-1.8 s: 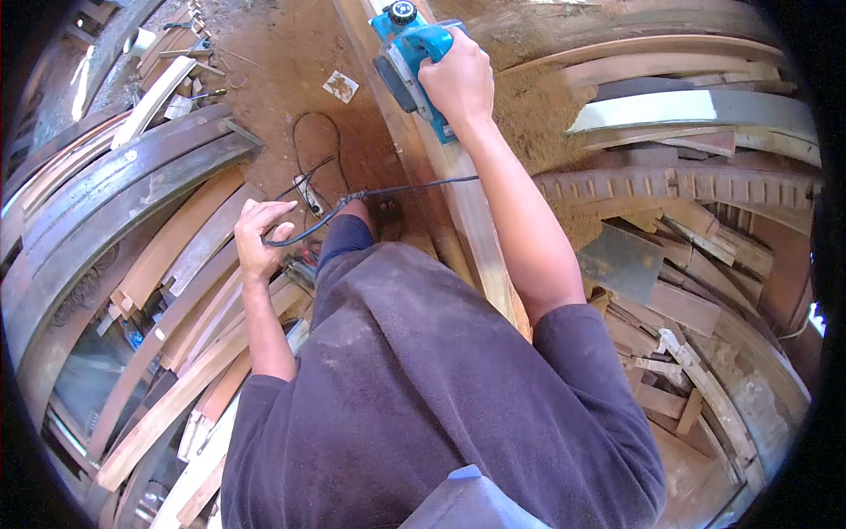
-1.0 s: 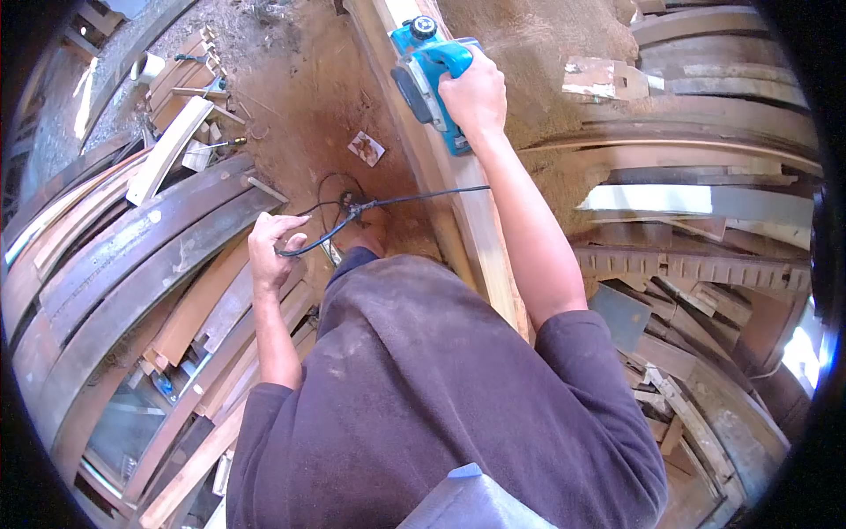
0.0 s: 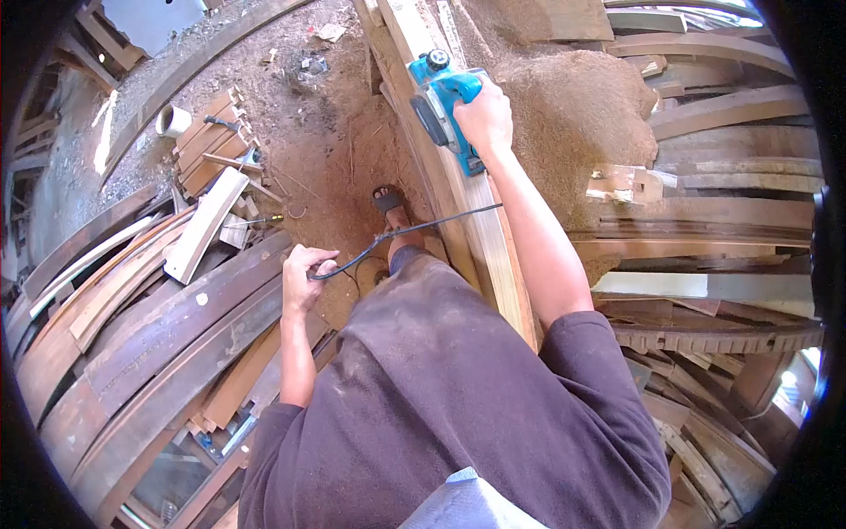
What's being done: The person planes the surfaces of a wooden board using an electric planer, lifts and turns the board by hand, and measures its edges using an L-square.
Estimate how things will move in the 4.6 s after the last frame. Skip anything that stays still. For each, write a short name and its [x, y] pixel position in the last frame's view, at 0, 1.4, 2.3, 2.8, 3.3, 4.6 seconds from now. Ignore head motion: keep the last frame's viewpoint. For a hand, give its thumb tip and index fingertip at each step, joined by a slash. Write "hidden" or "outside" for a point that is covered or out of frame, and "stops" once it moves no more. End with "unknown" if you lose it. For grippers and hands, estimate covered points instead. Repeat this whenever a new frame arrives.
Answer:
blue electric planer: [447, 108] outside [461, 137] [472, 441] [451, 499] [516, 501]
black power cord: [381, 238] [345, 137] [493, 248] [401, 441] [422, 523] [507, 516]
left hand: [339, 262]/[333, 252] [300, 170]/[305, 174] [290, 260]/[299, 272] [367, 317]/[367, 308] [514, 450]/[522, 441] [523, 446]/[540, 442]
right hand: [462, 100]/[470, 84] outside [464, 124]/[468, 121] [485, 467]/[491, 464] [461, 522]/[461, 521] [524, 512]/[525, 511]

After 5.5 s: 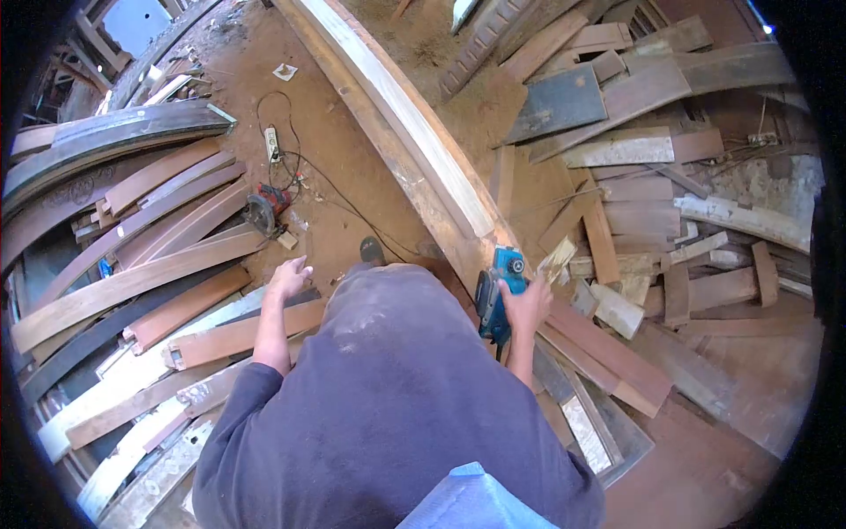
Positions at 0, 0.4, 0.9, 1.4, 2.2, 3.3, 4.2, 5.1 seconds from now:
long pale wooden board: [390, 99] [388, 99] [380, 150] [391, 145] [314, 52] [326, 80] [344, 113] [335, 105]
left hand: [311, 270]/[303, 257] [367, 238]/[361, 218] [403, 242]/[409, 222] [389, 224]/[418, 208] [242, 137]/[315, 97] [246, 192]/[312, 132] [353, 237]/[380, 215] [369, 213]/[410, 205]
right hand: [507, 283]/[541, 272] [455, 229]/[473, 202] [459, 294]/[450, 277] [519, 280]/[477, 274] [669, 407]/[567, 362] [622, 415]/[496, 299] [492, 280]/[445, 275] [404, 280]/[433, 267]

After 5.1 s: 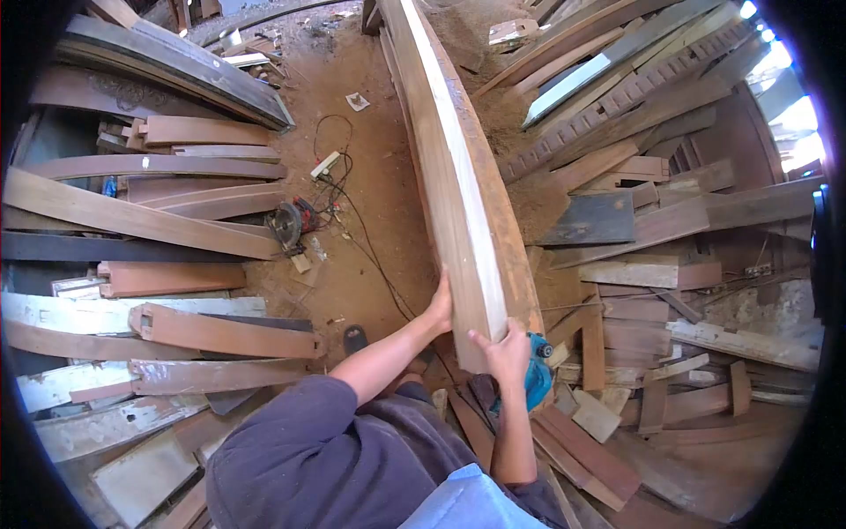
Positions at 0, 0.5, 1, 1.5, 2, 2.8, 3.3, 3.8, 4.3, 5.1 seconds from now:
blue electric planer: [534, 373] [534, 373] [524, 371] [523, 412] [523, 402] [543, 341] [536, 307] [514, 241] [489, 175] [520, 257]
long pale wooden board: [444, 152] [463, 153] [487, 220] stops
black power cord: [383, 278] [383, 278] [383, 278] [383, 278] [383, 278] [468, 346] [483, 347] [457, 312] [422, 278] [438, 339]
left hand: [441, 264]/[475, 270] [347, 311]/[342, 307] [436, 337]/[433, 333] [568, 381]/[558, 379] [559, 346]/[534, 367] [516, 403]/[524, 394] [487, 392]/[491, 387] [456, 368]/[463, 360] [399, 312]/[401, 294] [397, 318]/[389, 302]
right hand: [473, 335]/[500, 330] [495, 312]/[518, 309] [531, 361]/[562, 349] [534, 421]/[538, 418] [524, 408]/[533, 406] [547, 351]/[559, 338] [536, 313]/[547, 301] [515, 242]/[522, 241] [475, 130]/[479, 135] [523, 262]/[531, 256]

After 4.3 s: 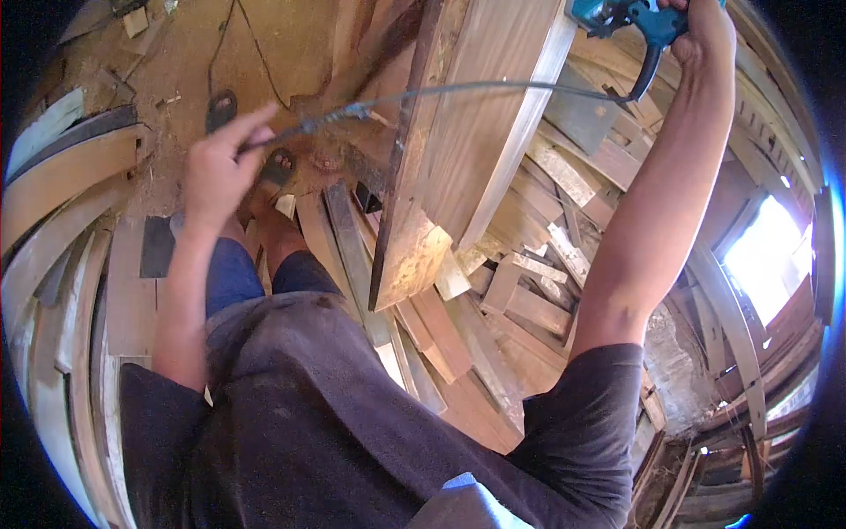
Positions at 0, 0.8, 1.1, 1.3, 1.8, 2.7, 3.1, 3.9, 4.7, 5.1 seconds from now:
blue electric planer: [624, 19] [541, 163] [625, 33] outside [587, 91] outside hidden [514, 233] [651, 67] [501, 257]
black power cord: [337, 115] [334, 251] [337, 179] [364, 62] [309, 165] outside hidden [357, 271] [372, 207] [354, 346]
left hand: [256, 146]/[269, 108] [250, 159]/[240, 126] [219, 109]/[214, 77] [219, 42]/[225, 12] [192, 71]/[186, 37] outside unknown
right hand: outside [568, 203]/[576, 190] [668, 4]/[669, 10] unknown

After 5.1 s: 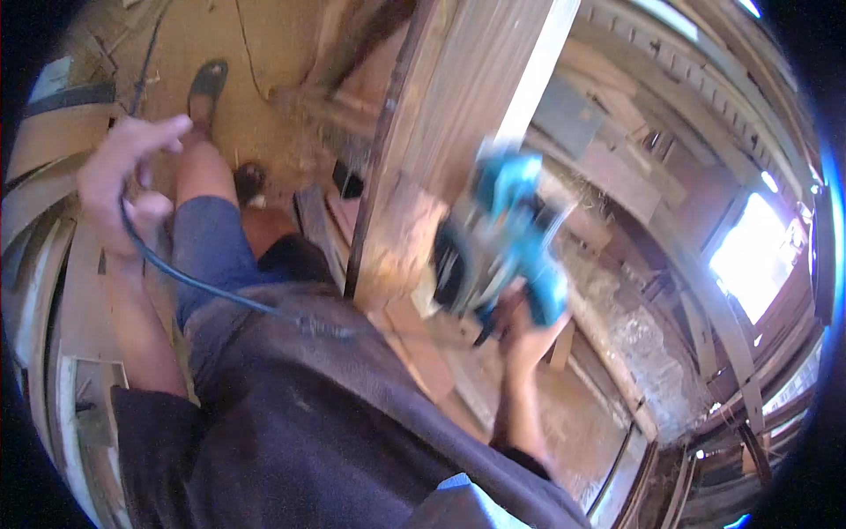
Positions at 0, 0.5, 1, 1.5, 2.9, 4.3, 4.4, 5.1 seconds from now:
blue electric planer: [502, 238] [592, 44] hidden hidden hidden hidden hidden hidden
black power cord: [315, 325] outside hidden hidden hidden hidden hidden hidden
right hand: [519, 280]/[525, 277] [621, 75]/[623, 81] unknown

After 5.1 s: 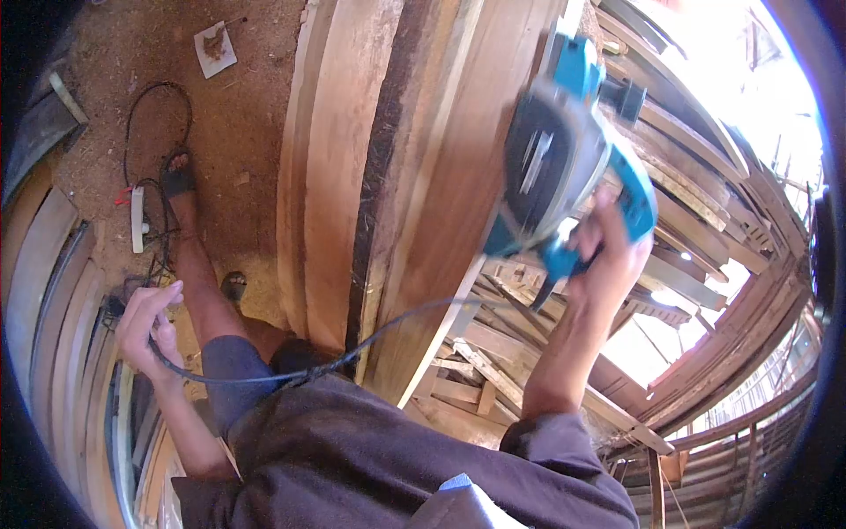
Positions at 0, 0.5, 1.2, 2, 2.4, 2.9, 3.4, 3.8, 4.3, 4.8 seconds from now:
blue electric planer: [568, 159] [610, 91] [468, 332] outside outside [512, 251] [611, 28] hidden hidden [559, 141]
black power cord: [315, 373] [312, 265] [325, 415] [299, 61] [329, 80] [364, 310] outside outside hidden [477, 7]
left hand: [165, 322]/[171, 284] [155, 328]/[164, 296] [239, 372]/[206, 327] unknown
right hand: [604, 191]/[605, 185] [652, 30]/[653, 41] [482, 362]/[484, 359] unknown

